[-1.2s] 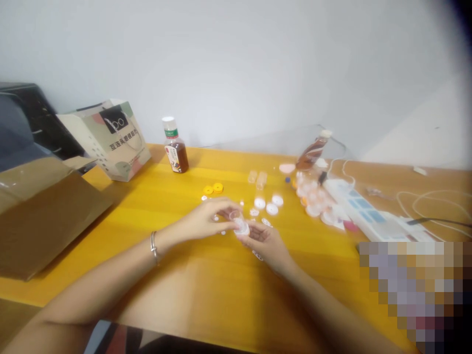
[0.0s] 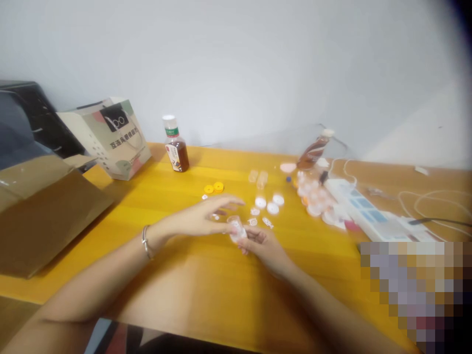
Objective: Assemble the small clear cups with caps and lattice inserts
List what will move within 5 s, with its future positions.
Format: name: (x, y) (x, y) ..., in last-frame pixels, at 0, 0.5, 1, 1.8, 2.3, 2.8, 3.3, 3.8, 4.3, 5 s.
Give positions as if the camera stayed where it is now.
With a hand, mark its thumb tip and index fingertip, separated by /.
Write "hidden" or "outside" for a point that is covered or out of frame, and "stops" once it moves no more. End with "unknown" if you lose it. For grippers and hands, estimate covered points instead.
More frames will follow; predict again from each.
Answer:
white cap with orange base: (239, 236) (241, 238) (238, 240) (238, 238) (240, 238) (247, 227) (251, 229) (251, 230) (252, 235) (251, 231)
small clear cup: (235, 226) (238, 227) (235, 233) (234, 229) (237, 229) (242, 218) (245, 220) (245, 220) (243, 226) (243, 224)
left hand: (235, 230)/(246, 212) (235, 228)/(247, 209) (232, 232)/(244, 226) (233, 233)/(245, 222) (238, 230)/(236, 229) (242, 218)/(243, 216) (249, 234)/(250, 231) (250, 234)/(251, 232) (252, 240)/(250, 237) (254, 236)/(250, 232)
right hand: (237, 240)/(232, 233) (242, 237)/(240, 243) (239, 240)/(234, 242) (238, 239)/(234, 241) (240, 239)/(237, 244) (250, 228)/(242, 236) (257, 224)/(242, 233) (259, 223)/(241, 232) (259, 232)/(242, 240) (257, 225)/(238, 222)

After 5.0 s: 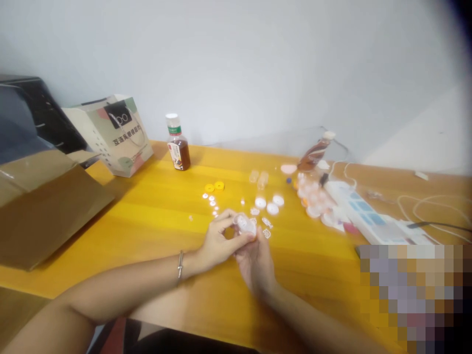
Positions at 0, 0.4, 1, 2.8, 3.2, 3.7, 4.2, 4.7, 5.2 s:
white cap with orange base: (251, 229) (252, 229) (246, 222) (290, 184) stops
small clear cup: (243, 222) (245, 221) (240, 213) (290, 181) stops
small white disc: (205, 196) (205, 196) (205, 196) (205, 196) (205, 196) (205, 194) (224, 217) (233, 244) (230, 242)
left hand: (253, 234)/(249, 231) (253, 235)/(251, 229) (248, 222)/(240, 223) unknown
right hand: (256, 224)/(238, 221) (259, 220)/(243, 230) (247, 227)/(238, 227) (288, 183)/(298, 175) (245, 244)/(250, 256) (232, 256)/(238, 268) (235, 244)/(236, 240) (236, 248)/(233, 244) (233, 244)/(229, 241)

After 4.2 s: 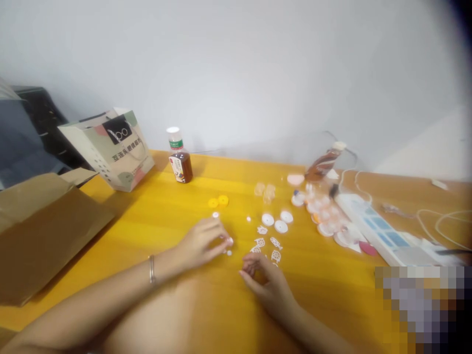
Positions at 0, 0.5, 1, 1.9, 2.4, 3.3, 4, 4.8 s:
orange round cap: (213, 203) (213, 203) (212, 202) (236, 266) (239, 268) (241, 266) (236, 274) (237, 275)
small white disc: (229, 241) (239, 269) (235, 267) hidden hidden hidden hidden hidden
left hand: (227, 241)/(227, 240) (239, 272)/(239, 272) (214, 209)/(216, 203) (237, 275)/(242, 260) (236, 267)/(238, 268) (236, 265)/(240, 260) (195, 237)/(194, 238) (197, 239)/(199, 240)
right hand: (242, 272)/(243, 267) (243, 274)/(239, 270) (239, 270)/(235, 266) (254, 266)/(255, 264) (250, 264)/(251, 266) (241, 271)/(244, 262) (238, 283)/(237, 275) (242, 281)/(237, 275)

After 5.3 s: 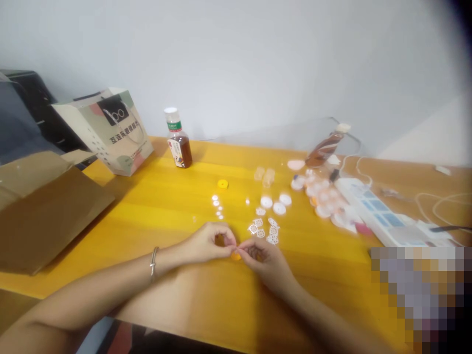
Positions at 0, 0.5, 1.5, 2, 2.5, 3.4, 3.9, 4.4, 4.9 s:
left hand: (236, 248)/(235, 248) (235, 248)/(236, 248) (226, 252)/(235, 246) (223, 263)/(239, 250) (224, 265)/(239, 252) (225, 266)/(238, 254) (224, 265)/(236, 257) (237, 252)/(236, 253) (234, 250)/(240, 247)
right hand: (239, 250)/(238, 252) (245, 252)/(244, 247) (241, 260)/(238, 253) (242, 258)/(237, 252) (242, 258)/(237, 252) (242, 259)/(237, 256) (241, 260)/(236, 259) (241, 261)/(235, 257) (238, 254)/(238, 243)

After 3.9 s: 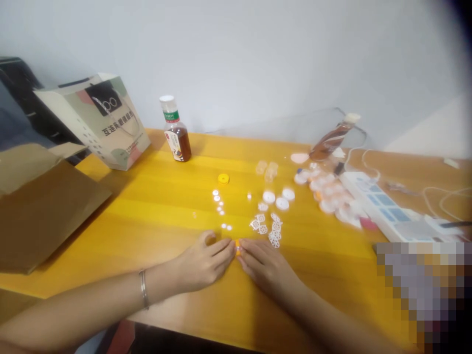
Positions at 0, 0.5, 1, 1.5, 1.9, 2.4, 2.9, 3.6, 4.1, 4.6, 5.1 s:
orange round cap: (238, 248) (239, 251) (242, 244) (242, 238) (242, 238) (240, 243) (240, 245) (241, 248) (240, 250) (240, 253) (240, 243)
tiny white gear: (223, 226) hidden hidden hidden (223, 227) hidden hidden hidden (237, 245) (238, 246) (241, 241)
left hand: (225, 262)/(237, 254) (239, 248)/(238, 250) (235, 247)/(241, 244) (227, 228)/(229, 224) (223, 227)/(224, 226) (232, 240)/(236, 238) (232, 243)/(238, 242) (232, 251)/(235, 249) (230, 248)/(233, 249) (230, 250)/(232, 250) (226, 245)/(235, 235)
right hand: (242, 257)/(237, 255) (243, 258)/(236, 254) (239, 251)/(239, 240) (242, 246)/(244, 234) (242, 246)/(244, 233) (239, 251)/(236, 232) (240, 255)/(236, 236) (243, 257)/(238, 239) (243, 258)/(241, 241) (243, 260)/(242, 251) (244, 250)/(241, 236)

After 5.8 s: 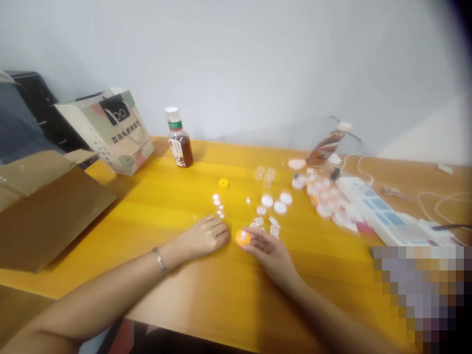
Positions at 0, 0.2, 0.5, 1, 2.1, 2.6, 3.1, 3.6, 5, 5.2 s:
orange round cap: (243, 237) (243, 238) (242, 238) (241, 239) (242, 239) (242, 238) (243, 242) (245, 237) (258, 228) (257, 227)
tiny white gear: (243, 234) (243, 235) (242, 234) (241, 235) (242, 235) (242, 234) (243, 238) (245, 233) (259, 225) (258, 224)
tiny white gear: hidden hidden (235, 236) (238, 241) (240, 241) (240, 240) (241, 243) (242, 239) (257, 230) (256, 229)
white round cap: (268, 201) (268, 201) (268, 201) (268, 201) (268, 201) (268, 201) (268, 201) (268, 201) (245, 218) (244, 221)
left hand: (227, 237)/(225, 236) (226, 237)/(223, 237) (229, 241)/(234, 238) (231, 249)/(237, 247) (228, 249)/(240, 245) (234, 243)/(239, 236) (237, 243)/(240, 242) (235, 242)/(243, 239) (240, 220)/(247, 209) (242, 225)/(248, 211)
right hand: (244, 245)/(243, 231) (244, 245)/(243, 230) (243, 246)/(242, 230) (242, 247)/(241, 232) (243, 248)/(241, 232) (243, 248)/(244, 231) (243, 251)/(244, 235) (246, 244)/(246, 230) (256, 235)/(257, 218) (256, 235)/(257, 218)

